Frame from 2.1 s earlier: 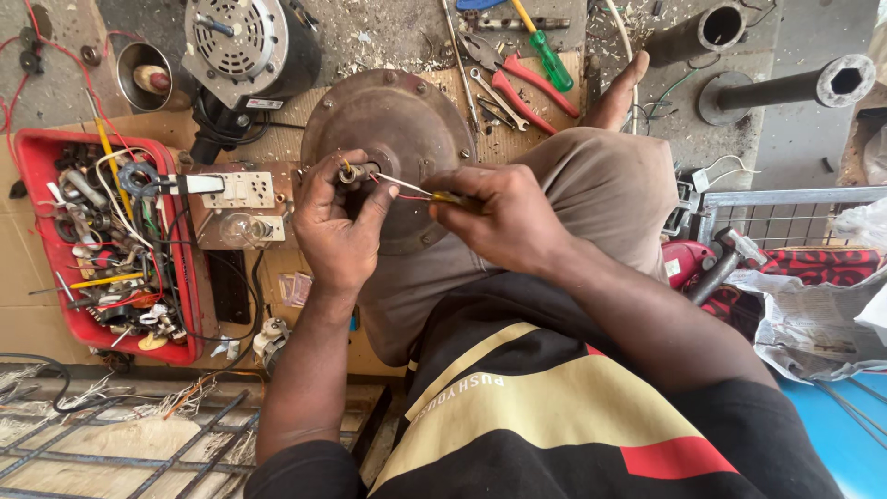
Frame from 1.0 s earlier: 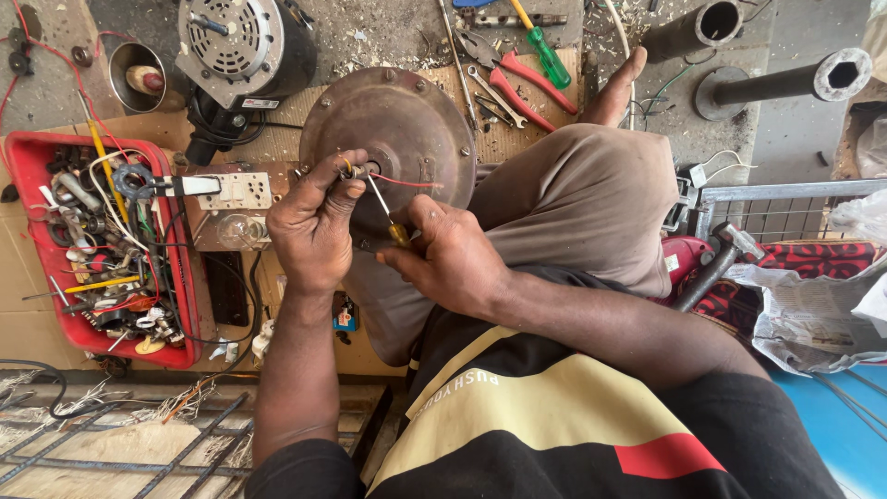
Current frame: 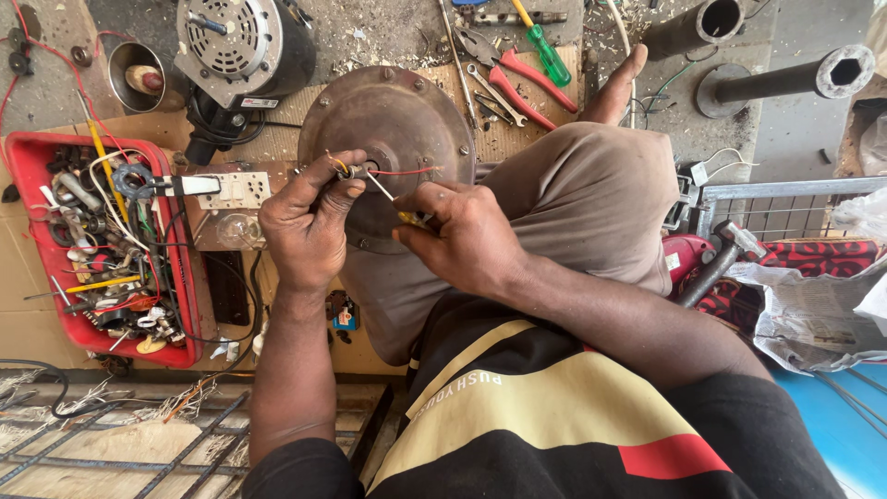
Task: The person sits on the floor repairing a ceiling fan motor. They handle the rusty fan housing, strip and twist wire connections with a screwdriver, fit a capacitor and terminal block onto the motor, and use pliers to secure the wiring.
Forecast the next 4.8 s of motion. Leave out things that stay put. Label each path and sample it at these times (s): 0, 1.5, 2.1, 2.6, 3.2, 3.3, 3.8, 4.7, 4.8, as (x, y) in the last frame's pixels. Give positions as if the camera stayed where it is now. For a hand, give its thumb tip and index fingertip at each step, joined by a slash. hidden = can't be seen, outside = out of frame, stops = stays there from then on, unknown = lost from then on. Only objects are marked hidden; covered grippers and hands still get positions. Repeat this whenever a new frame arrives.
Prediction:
yellow-handled screwdriver: (401, 211) hidden (402, 199) (426, 162) (435, 170) (437, 171) (428, 172) (459, 161) (454, 161)
rusty round fan motor housing: (387, 157) (375, 147) (384, 148) (388, 135) (388, 133) (388, 130) (385, 135) (380, 148) (378, 148)
left hand: (357, 185)/(345, 157) (366, 160)/(369, 135) (374, 167)/(365, 142) (377, 146)/(387, 122) (387, 139)/(380, 110) (388, 137)/(380, 107) (388, 136)/(380, 112) (372, 167)/(370, 137) (372, 167)/(372, 137)
right hand: (397, 233)/(404, 211) (394, 175)/(399, 185) (399, 183)/(401, 204) (406, 163)/(419, 170) (420, 155)/(415, 155) (417, 164)/(412, 160) (421, 151)/(418, 159) (466, 172)/(460, 155) (459, 170)/(451, 156)

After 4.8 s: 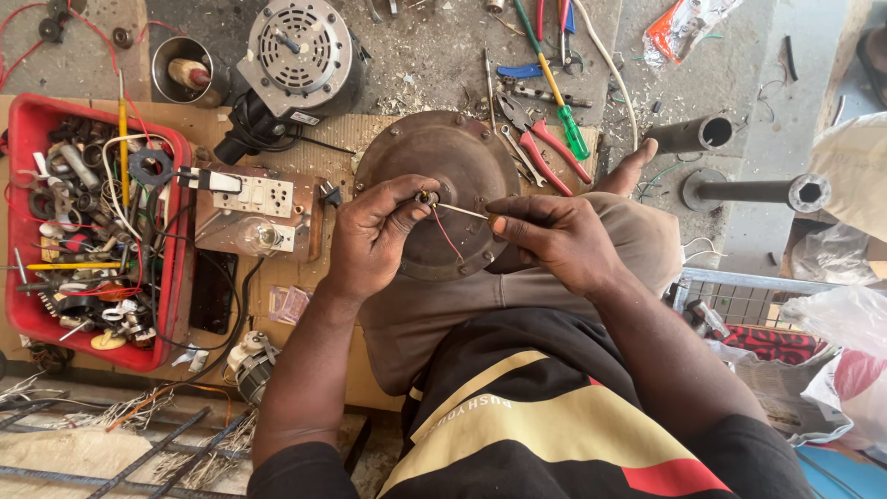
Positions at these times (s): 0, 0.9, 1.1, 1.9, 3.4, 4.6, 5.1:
yellow-handled screwdriver: (493, 218) (491, 203) (490, 202) (482, 200) hidden (517, 282) (506, 149)
rusty round fan motor housing: (435, 194) (436, 193) (437, 194) (437, 185) (444, 174) (434, 192) (449, 172)
left hand: (425, 210)/(431, 184) (432, 208)/(436, 184) (427, 212)/(425, 185) (438, 192)/(439, 171) (451, 182)/(450, 158) (392, 218)/(382, 197) (466, 156)/(457, 163)
right hand: (499, 227)/(490, 212) (495, 215)/(486, 196) (493, 218)/(483, 195) (479, 208)/(469, 200) (475, 194)/(463, 185) (528, 280)/(496, 261) (455, 166)/(457, 150)

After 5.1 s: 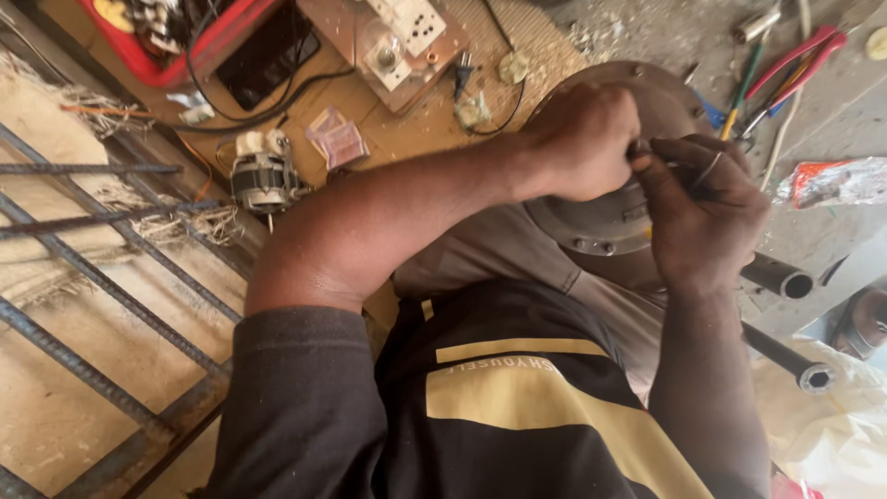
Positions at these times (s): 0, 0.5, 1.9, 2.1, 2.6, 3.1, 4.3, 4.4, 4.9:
yellow-handled screwdriver: (700, 187) (684, 193) (632, 279) (598, 237) (588, 218) (572, 225) (598, 214) (587, 214) (595, 212)
rusty round fan motor housing: (617, 159) (612, 157) (596, 165) (599, 166) (610, 169) stops
left hand: (631, 156)/(616, 155) (551, 262)/(545, 258) (593, 206)/(634, 152) (583, 213)/(629, 154) (595, 174)/(623, 156) (588, 174)/(601, 151) stops
right hand: (639, 162)/(655, 150) (643, 160)/(659, 145) (630, 274)/(632, 249) (594, 247)/(596, 222) (578, 228)/(581, 205) (578, 225)/(568, 211) (589, 228)/(596, 205) (580, 225)/(584, 206) (591, 220)/(604, 195)

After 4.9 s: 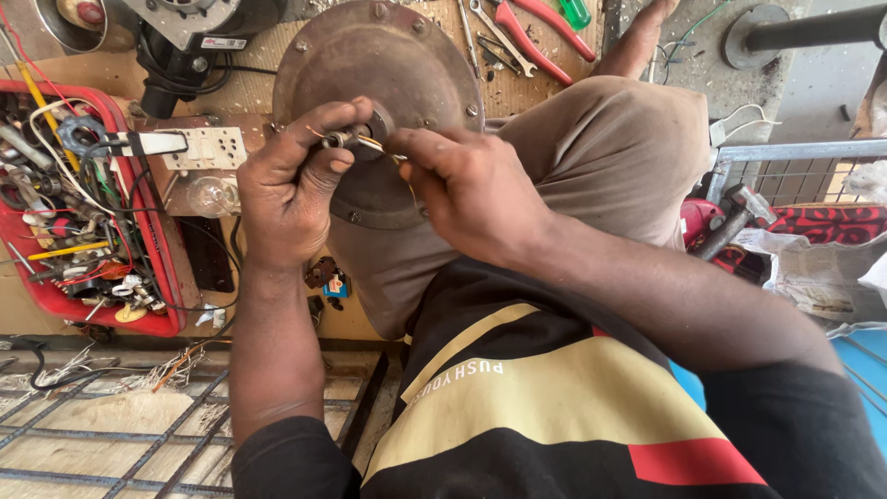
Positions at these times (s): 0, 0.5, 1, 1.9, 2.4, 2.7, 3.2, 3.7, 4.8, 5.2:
yellow-handled screwdriver: (402, 161) (398, 196) (397, 194) (403, 189) (397, 185) (402, 182) (406, 153) (424, 108) (408, 109) (432, 88)
left hand: (349, 158)/(344, 116) (348, 163)/(342, 128) (351, 165)/(342, 129) (353, 155)/(339, 119) (353, 152)/(334, 117) (354, 149)/(331, 116) (329, 146)/(303, 120) (354, 100)/(336, 75) (387, 138)/(353, 106) (386, 124)/(363, 99)
right hand: (407, 170)/(391, 141) (394, 177)/(398, 180) (399, 169)/(398, 175) (395, 168)/(399, 195) (403, 148)/(395, 180) (387, 180)/(393, 178) (401, 166)/(413, 137) (412, 113)/(427, 97) (403, 130)/(374, 103) (410, 120)/(431, 122)

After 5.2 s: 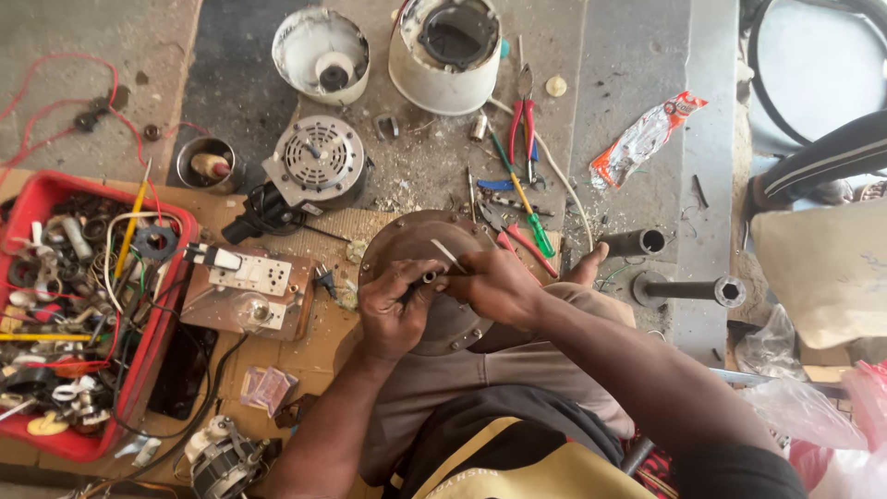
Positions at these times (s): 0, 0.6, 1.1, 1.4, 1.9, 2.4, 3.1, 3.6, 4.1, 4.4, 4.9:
yellow-handled screwdriver: (463, 269) (620, 194) (508, 187) (510, 177) (544, 168) (525, 206) (564, 187) (507, 205) hidden hidden hidden
red-handled combination pliers: (513, 238) (513, 238) (513, 238) (513, 238) (513, 238) (513, 238) (513, 238) (511, 250) (497, 271) (514, 272) (514, 272)
crumpled brown cloth strip: hidden hidden hidden hidden hidden (479, 208) (383, 224) (394, 248) (393, 249) (394, 251) (389, 263)
left hand: (442, 280)/(437, 262) (452, 273)/(439, 256) (449, 261)/(441, 255) (447, 264)/(440, 255) (456, 272)/(433, 243) (469, 218)/(452, 187) (399, 233)/(378, 207) (405, 258)/(374, 237) (403, 262)/(371, 238) (403, 265)/(372, 240) (393, 267)/(361, 254)
right hand: (445, 285)/(455, 291) (612, 168)/(610, 185) (480, 186)/(497, 188) (484, 184)/(491, 180) (511, 174)/(506, 160) (501, 232)/(495, 214) (534, 156)/(534, 158) (487, 206)/(496, 198) (484, 230)/(484, 228) (499, 208)/(503, 202) (490, 206)/(495, 207)

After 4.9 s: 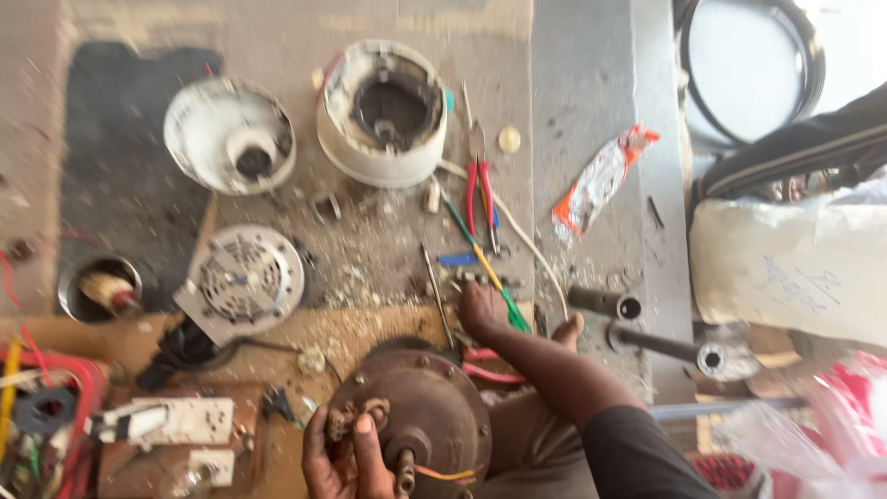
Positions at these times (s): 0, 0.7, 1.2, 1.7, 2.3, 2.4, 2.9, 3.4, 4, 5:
yellow-handled screwdriver: hidden hidden (551, 498) (547, 484) (534, 496) (528, 494) (491, 458) (476, 447) (486, 418) (487, 457)
crumpled brown cloth strip: (356, 416) (354, 415) (476, 474) (484, 479) outside outside (435, 468) (425, 468) (432, 448) (427, 468)
left hand: (362, 424)/(321, 409) (356, 442)/(325, 424) outside/(429, 484) outside (430, 485)/(421, 461) (433, 469)/(428, 450) (426, 472)/(418, 459) (428, 484)/(405, 464) (433, 473)/(411, 479) (436, 467)/(406, 466)
right hand: (458, 292)/(464, 292) (517, 313)/(508, 301) outside/(494, 487) (496, 492)/(507, 454) outside/(520, 494) outside/(516, 492) (452, 474)/(448, 450) (438, 464)/(437, 428) (445, 444)/(441, 391) (495, 476)/(488, 450)

